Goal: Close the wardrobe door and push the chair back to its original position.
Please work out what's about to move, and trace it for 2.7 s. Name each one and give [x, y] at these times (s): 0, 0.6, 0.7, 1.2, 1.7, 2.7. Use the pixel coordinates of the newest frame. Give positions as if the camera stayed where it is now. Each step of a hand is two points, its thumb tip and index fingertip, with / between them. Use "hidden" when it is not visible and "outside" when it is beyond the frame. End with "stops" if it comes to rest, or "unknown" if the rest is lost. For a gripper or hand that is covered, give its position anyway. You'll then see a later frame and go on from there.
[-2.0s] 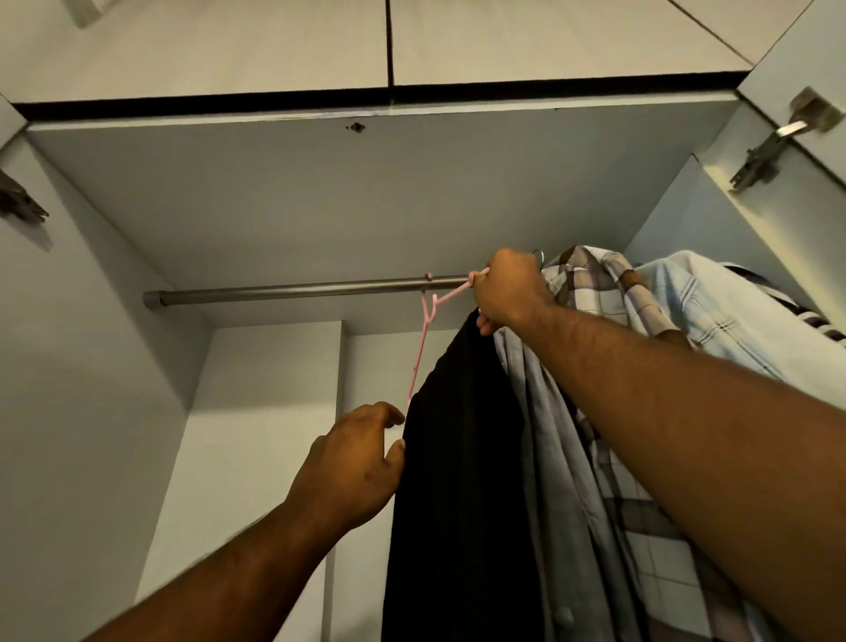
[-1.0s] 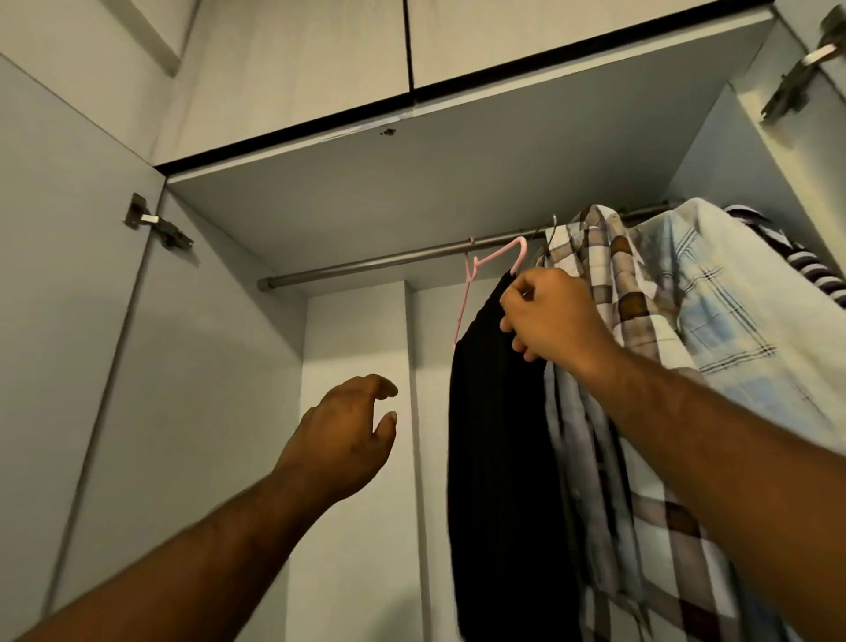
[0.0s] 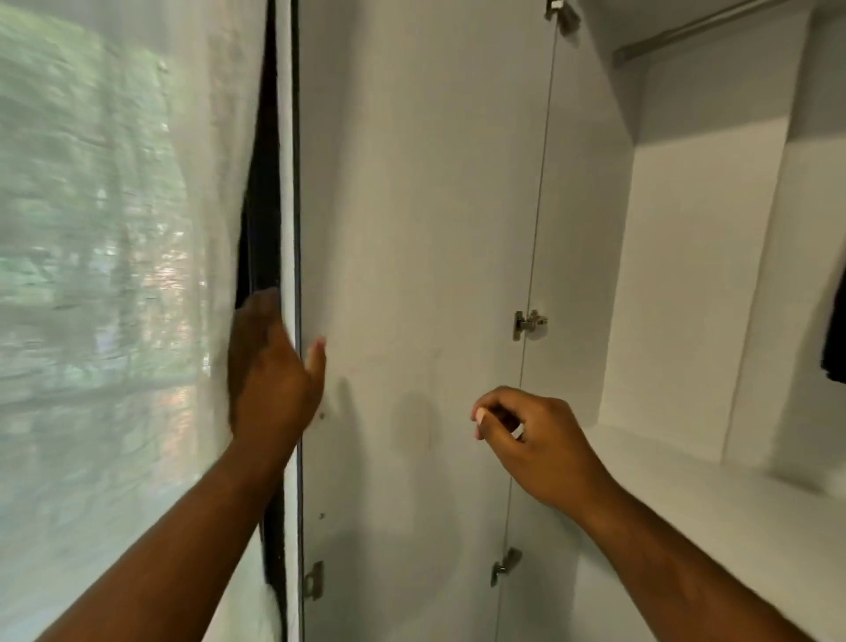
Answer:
light wood wardrobe door: [416, 318] [414, 318] [411, 318] [565, 366] [638, 340] [643, 293]
left hand: [317, 338]/[270, 294] [342, 389]/[297, 365] [333, 382]/[304, 368] [534, 470]/[550, 450] [779, 522]/[784, 556] [818, 523]/[823, 531]
right hand: [482, 416]/[472, 422] [458, 458]/[447, 466] [466, 465]/[455, 472] [539, 510]/[567, 441] [819, 491]/[793, 474] [839, 464]/[845, 481]

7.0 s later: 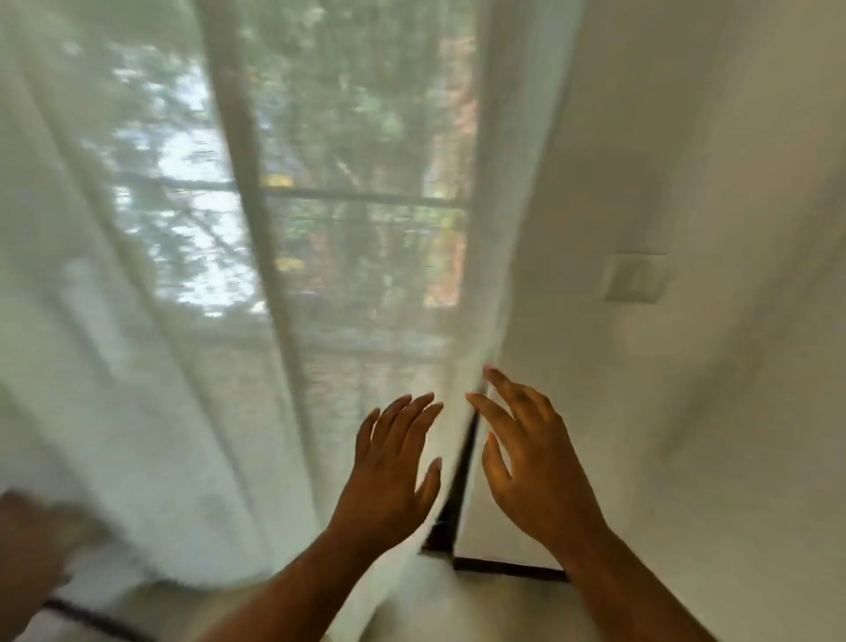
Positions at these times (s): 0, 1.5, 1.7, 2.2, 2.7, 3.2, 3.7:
brown leather chair: [29, 556] outside outside outside outside outside [2, 446]
left hand: [438, 461]/[437, 405] outside outside outside [13, 508]/[15, 502] [63, 463]/[67, 465] [64, 461]/[69, 461]
right hand: [498, 365]/[481, 321] outside outside outside/[17, 462] [14, 504]/[16, 505] [115, 393]/[131, 380] [127, 380]/[134, 374]

